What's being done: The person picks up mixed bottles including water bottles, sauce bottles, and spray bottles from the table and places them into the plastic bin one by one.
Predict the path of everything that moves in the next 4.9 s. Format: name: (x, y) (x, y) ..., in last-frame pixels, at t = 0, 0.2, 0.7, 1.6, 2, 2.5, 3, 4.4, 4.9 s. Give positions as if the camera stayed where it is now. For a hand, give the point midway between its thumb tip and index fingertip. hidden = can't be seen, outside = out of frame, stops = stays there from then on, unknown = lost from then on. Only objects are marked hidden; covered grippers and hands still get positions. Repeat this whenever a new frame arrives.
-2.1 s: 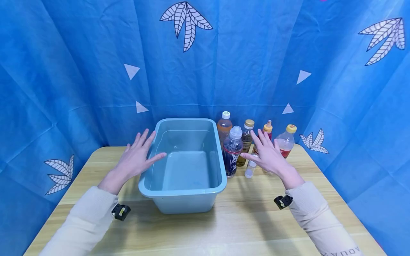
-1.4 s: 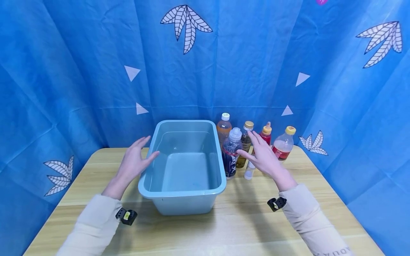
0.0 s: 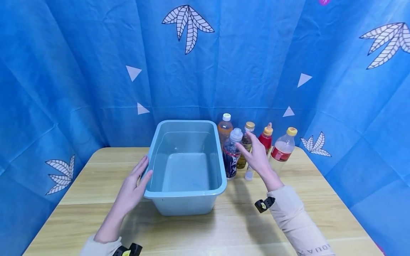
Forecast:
clear sports drink bottle with blue label: (232, 154) (232, 154) (232, 154) (232, 153) (232, 153) (234, 149) (238, 144) (234, 119) (221, 115)
left hand: (147, 164) (150, 167) (153, 173) unknown
right hand: (239, 137) (239, 136) (237, 136) (233, 135) (234, 135) (238, 130) (242, 122) (237, 89) (224, 85)

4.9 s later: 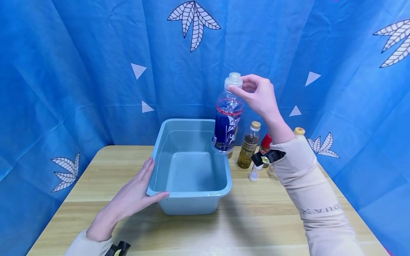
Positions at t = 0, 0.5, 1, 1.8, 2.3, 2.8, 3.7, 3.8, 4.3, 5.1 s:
clear sports drink bottle with blue label: (227, 116) (214, 113) (203, 113) (188, 123) (184, 131) (182, 137) (182, 141) stops
right hand: (231, 84) (217, 83) (202, 85) (185, 98) (181, 108) (179, 115) (178, 121) stops

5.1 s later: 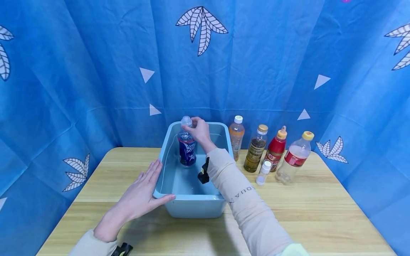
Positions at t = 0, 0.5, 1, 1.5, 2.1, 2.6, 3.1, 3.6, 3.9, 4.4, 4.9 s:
right hand: (184, 123) (188, 118) (187, 109) (190, 109) (207, 116) (223, 128) (234, 143) (243, 154) (248, 158) (258, 160) (264, 160)

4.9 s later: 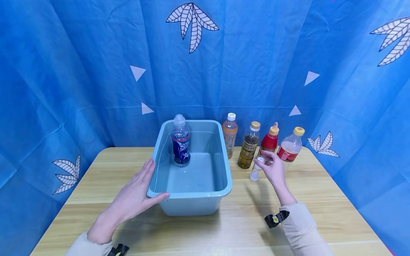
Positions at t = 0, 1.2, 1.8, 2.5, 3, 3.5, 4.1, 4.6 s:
small clear spray bottle with white top: (257, 169) (256, 168) (256, 167) (253, 168) (246, 167) (243, 163) (239, 157) (232, 150)
right hand: (256, 156) (258, 159) (258, 160) (255, 158) (250, 156) (248, 151) (241, 143) (232, 134)

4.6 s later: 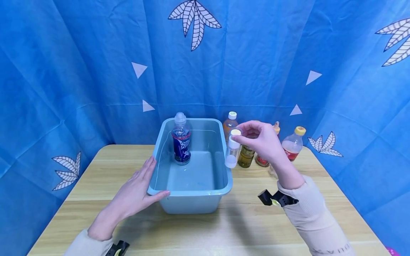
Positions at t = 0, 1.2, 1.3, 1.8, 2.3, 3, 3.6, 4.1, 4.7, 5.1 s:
small clear spray bottle with white top: (233, 149) (202, 134) (200, 134) (193, 137) (189, 142) (186, 149) (182, 153) (181, 158) (179, 160) (179, 162)
right hand: (233, 134) (200, 119) (198, 119) (190, 122) (185, 128) (180, 139) (176, 142) (175, 146) (175, 149) (175, 151)

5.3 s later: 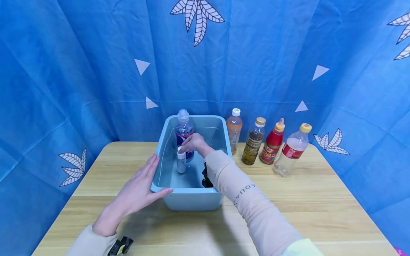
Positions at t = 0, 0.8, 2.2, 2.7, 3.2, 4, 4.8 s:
right hand: (178, 149) (177, 152) (176, 145) (172, 136) (173, 132) (196, 131) (222, 134)

